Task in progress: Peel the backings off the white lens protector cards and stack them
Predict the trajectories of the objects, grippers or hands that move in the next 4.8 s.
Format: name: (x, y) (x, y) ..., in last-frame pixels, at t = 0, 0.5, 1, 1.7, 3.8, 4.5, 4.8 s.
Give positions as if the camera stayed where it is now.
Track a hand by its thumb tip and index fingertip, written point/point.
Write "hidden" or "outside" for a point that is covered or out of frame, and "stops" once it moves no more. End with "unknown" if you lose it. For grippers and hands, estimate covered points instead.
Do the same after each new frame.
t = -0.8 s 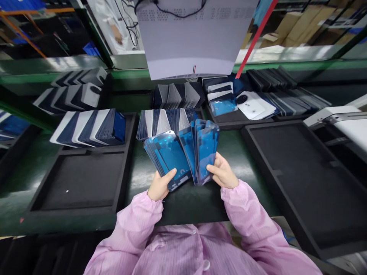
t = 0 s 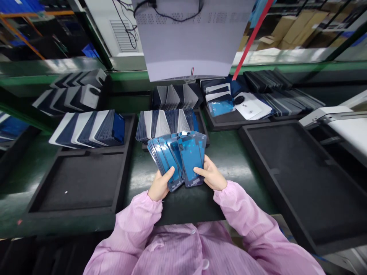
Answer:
stack of white cards with blue backings: (177, 159) (179, 156) (180, 157) (179, 155) (183, 174) (185, 177) (185, 177)
left hand: (175, 167)/(175, 161) (176, 168)/(173, 160) (172, 163)/(171, 159) (172, 163)/(170, 158) (167, 179)/(173, 160) unknown
right hand: (193, 168)/(195, 154) (199, 166)/(200, 151) (198, 170)/(203, 145) (203, 163)/(205, 144) (188, 189)/(192, 164) unknown

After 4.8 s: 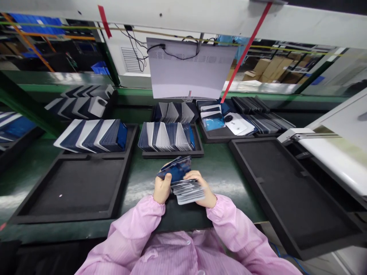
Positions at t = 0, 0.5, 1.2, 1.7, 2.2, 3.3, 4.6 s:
stack of white cards with blue backings: (181, 181) (182, 170) (177, 168) (166, 166) (176, 190) (185, 188) (184, 188)
white lens protector card: hidden hidden hidden hidden (178, 190) (186, 187) (185, 186)
left hand: (169, 172)/(171, 166) (174, 190)/(167, 154) (184, 178)/(166, 164) (187, 180)/(172, 160) (171, 184)/(189, 181) (184, 176)/(180, 170) (181, 178)/(177, 166)
right hand: (187, 190)/(187, 180) (177, 189)/(192, 152) (178, 181)/(176, 171) (176, 181)/(174, 177) (185, 169)/(184, 154) (189, 164)/(187, 158) (185, 167)/(185, 169)

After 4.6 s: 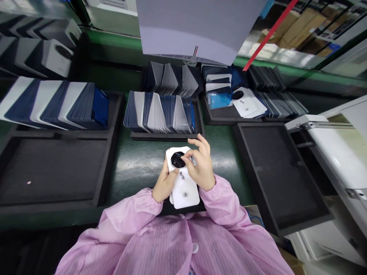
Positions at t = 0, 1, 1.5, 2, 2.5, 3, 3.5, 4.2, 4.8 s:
white lens protector card: (183, 177) (183, 178) (184, 178) (183, 178) (215, 159) (208, 163) stops
right hand: (185, 157)/(185, 160) (187, 177)/(198, 171) (188, 177)/(200, 171) (180, 171)/(193, 145) (220, 151)/(230, 142) (186, 163)/(190, 157) (186, 172)/(186, 176) (187, 179)/(194, 176) (188, 180)/(193, 176)

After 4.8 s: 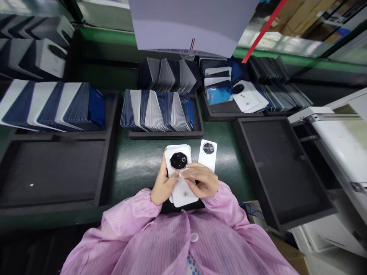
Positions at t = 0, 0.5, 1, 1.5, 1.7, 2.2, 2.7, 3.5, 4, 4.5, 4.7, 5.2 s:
white lens protector card: (182, 176) (182, 178) (221, 159) (206, 164) (206, 161) (206, 161) (206, 161) (206, 161) (206, 161) (206, 161) hidden hidden
white lens protector card: hidden hidden (182, 178) (183, 180) (183, 180) (181, 177) (182, 177) (183, 177) (183, 177) (185, 179) (214, 161) (207, 164)
right hand: (186, 179)/(191, 175) (180, 173)/(191, 149) (227, 150)/(240, 142) (200, 158)/(201, 153) (185, 160)/(188, 155) (186, 172)/(186, 174) (186, 177)/(192, 175) (187, 179)/(196, 177) (190, 174)/(192, 173) (187, 166)/(193, 148) (222, 152)/(235, 141) (204, 155)/(207, 149)

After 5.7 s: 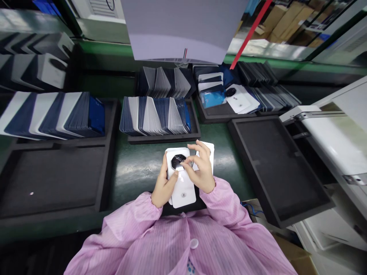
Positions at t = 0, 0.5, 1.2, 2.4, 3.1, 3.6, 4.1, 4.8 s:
white lens protector card: (181, 178) (181, 177) (181, 177) (204, 162) (204, 162) (204, 162) (204, 162) hidden
white lens protector card: hidden hidden hidden (183, 179) (181, 177) (181, 176) (182, 178) (204, 164)
right hand: (184, 163)/(185, 165) (183, 179)/(188, 177) (184, 178)/(184, 177) (187, 160)/(190, 156) (183, 175)/(181, 173) (184, 176)/(185, 171) (182, 165)/(191, 146) (208, 153)/(215, 145)

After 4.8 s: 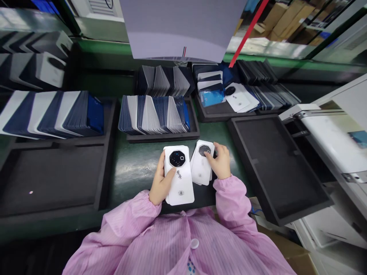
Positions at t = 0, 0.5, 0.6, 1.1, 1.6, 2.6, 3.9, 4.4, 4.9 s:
white lens protector card: (179, 175) (180, 176) (179, 176) (179, 174) (180, 175) (181, 176) (203, 162) stops
right hand: (207, 152)/(214, 143) (182, 158)/(185, 157) (183, 157)/(186, 159) (180, 176)/(181, 177) (181, 176)/(181, 177) (183, 162)/(186, 147) (186, 157)/(187, 160) (180, 178)/(178, 178) (180, 178)/(179, 178)

